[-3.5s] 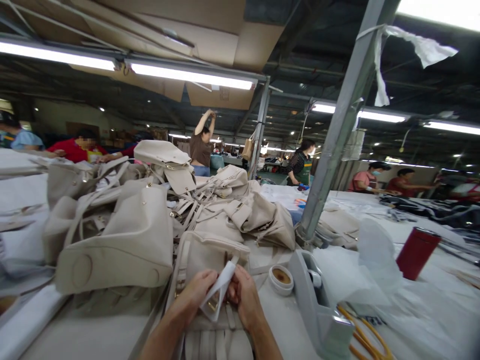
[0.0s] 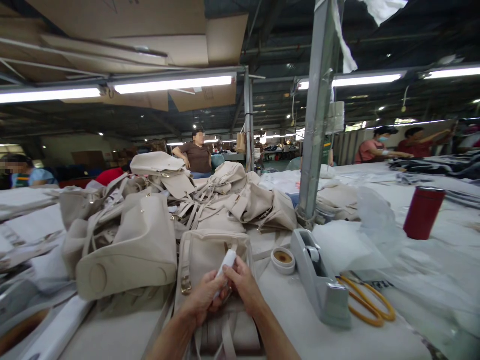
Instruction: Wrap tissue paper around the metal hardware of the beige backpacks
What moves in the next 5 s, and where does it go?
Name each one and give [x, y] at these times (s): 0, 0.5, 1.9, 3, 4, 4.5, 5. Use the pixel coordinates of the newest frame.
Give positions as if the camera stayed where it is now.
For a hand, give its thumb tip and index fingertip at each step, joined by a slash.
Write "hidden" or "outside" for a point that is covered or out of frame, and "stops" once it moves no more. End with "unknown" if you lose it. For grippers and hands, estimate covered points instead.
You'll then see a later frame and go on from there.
white tissue paper wrap: [226, 268] [223, 278] [225, 271] [222, 276] stops
left hand: [233, 269]/[229, 282] [223, 279]/[229, 290] [229, 278]/[228, 290] [223, 278]/[227, 293] [227, 299]/[229, 297] [217, 278]/[222, 300] [213, 278]/[224, 289]
right hand: [225, 266]/[224, 264] [223, 267]/[224, 264] [243, 266]/[243, 258] [336, 347]/outside [224, 290]/[228, 300] [227, 298]/[229, 306] [222, 296]/[222, 286]

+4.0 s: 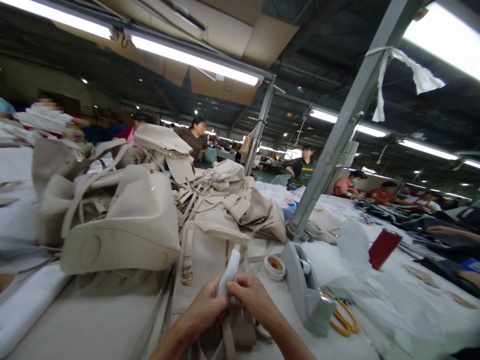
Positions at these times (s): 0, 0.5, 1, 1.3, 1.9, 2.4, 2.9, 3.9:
left hand: [236, 295]/[233, 293] [229, 273]/[227, 295] [225, 272]/[229, 284] [229, 273]/[234, 277] [231, 278]/[223, 267] [226, 276]/[205, 265] [226, 278]/[219, 263] [232, 286]/[208, 266]
right hand: [229, 285]/[233, 296] [235, 294]/[236, 302] [225, 291]/[224, 281] [226, 284]/[229, 276] [231, 293]/[225, 270] [233, 287]/[223, 271] [235, 259]/[217, 268] [222, 281]/[222, 261]

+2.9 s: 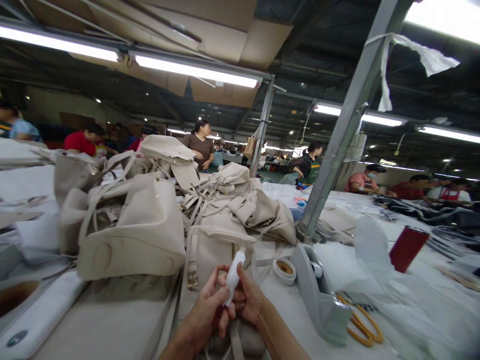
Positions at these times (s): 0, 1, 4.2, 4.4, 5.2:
white tissue paper wrap: [234, 276] [236, 277] [238, 267] stops
left hand: [230, 283]/[225, 267] [238, 291]/[214, 271] [196, 254]/[202, 253] [196, 252]/[203, 253] [200, 269]/[199, 268]
right hand: [239, 263]/[222, 273] [227, 286]/[228, 266] [211, 271]/[209, 261] [204, 268]/[202, 259] [201, 271]/[198, 268]

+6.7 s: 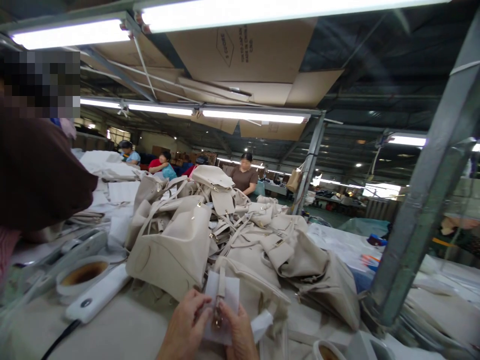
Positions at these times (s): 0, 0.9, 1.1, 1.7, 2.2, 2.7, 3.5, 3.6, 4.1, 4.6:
white tissue paper wrap: [223, 306] [217, 309] [211, 313] [209, 303] [205, 303] [211, 315] [210, 312] [208, 319] [210, 316] [209, 311]
left hand: [210, 309]/[215, 302] [221, 292]/[221, 296] [224, 296]/[222, 294] [219, 291]/[216, 294] [211, 293]/[212, 296] [207, 295]/[211, 302] [215, 302]/[219, 300] [215, 293]/[215, 298] [222, 291]/[216, 298] [214, 295]/[213, 298]
right hand: [220, 301]/[219, 293] [229, 298]/[219, 296] [220, 301]/[219, 294] [217, 294]/[217, 298] [213, 289]/[213, 297] [215, 290]/[217, 299] [217, 285]/[218, 299] [218, 284]/[219, 298] [219, 284]/[220, 299] [290, 311]/[283, 311]

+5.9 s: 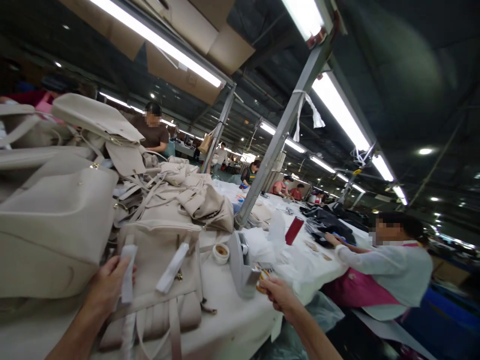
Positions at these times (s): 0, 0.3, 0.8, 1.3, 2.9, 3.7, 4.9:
right hand: [261, 278]/[268, 284] [250, 301]/[258, 307] [132, 257]/[140, 262] [134, 256]/[145, 261] [130, 256]/[135, 258] [141, 247]/[132, 252] [130, 275]/[126, 279]

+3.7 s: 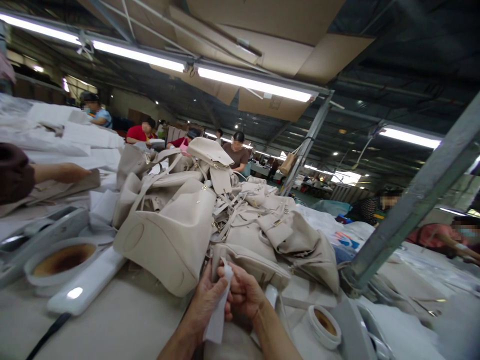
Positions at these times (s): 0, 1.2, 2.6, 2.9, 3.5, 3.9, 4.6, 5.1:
white tissue paper wrap: [220, 303] [217, 301] [216, 306] [212, 301] [217, 291] [211, 307] [208, 298] [211, 297]
left hand: [230, 275]/[220, 260] [214, 300]/[208, 297] [218, 308]/[216, 311] [218, 311]/[211, 311] [226, 309]/[214, 316] [208, 308]/[219, 318] [216, 315]/[218, 315] [223, 310]/[212, 321]
right hand: [234, 271]/[225, 272] [225, 301]/[218, 299] [215, 300]/[221, 311] [213, 310]/[214, 314] [206, 301]/[210, 305] [208, 296]/[212, 300] [210, 318]/[213, 316] [209, 299]/[213, 309]

